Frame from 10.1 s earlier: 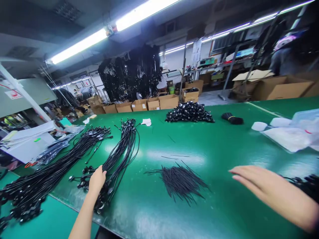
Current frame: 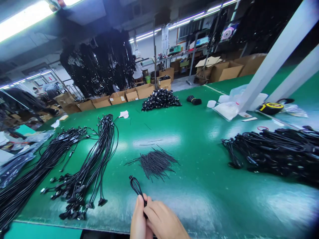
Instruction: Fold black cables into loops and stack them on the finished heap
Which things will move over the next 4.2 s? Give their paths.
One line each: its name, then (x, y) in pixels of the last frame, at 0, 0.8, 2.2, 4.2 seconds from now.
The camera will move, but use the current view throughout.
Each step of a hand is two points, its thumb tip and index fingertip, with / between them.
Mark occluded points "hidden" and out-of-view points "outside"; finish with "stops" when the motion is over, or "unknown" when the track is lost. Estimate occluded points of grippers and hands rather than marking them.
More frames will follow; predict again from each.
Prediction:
black cable: (141, 197) (146, 202) (154, 198) (153, 205)
left hand: (142, 194)/(146, 196) (147, 199)/(151, 209) (153, 200)/(157, 192) (151, 211)/(165, 218)
right hand: (151, 215)/(144, 212) (154, 215)/(147, 214) (179, 167)/(176, 169) (152, 204)/(164, 211)

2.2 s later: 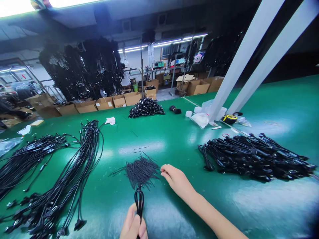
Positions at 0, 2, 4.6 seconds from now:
black cable: (139, 210) (138, 219) hidden
left hand: (138, 213)/(143, 202) (136, 225)/(150, 231) (60, 177)/(63, 179)
right hand: (163, 174)/(161, 176) (137, 218)/(149, 222) (170, 150)/(168, 151)

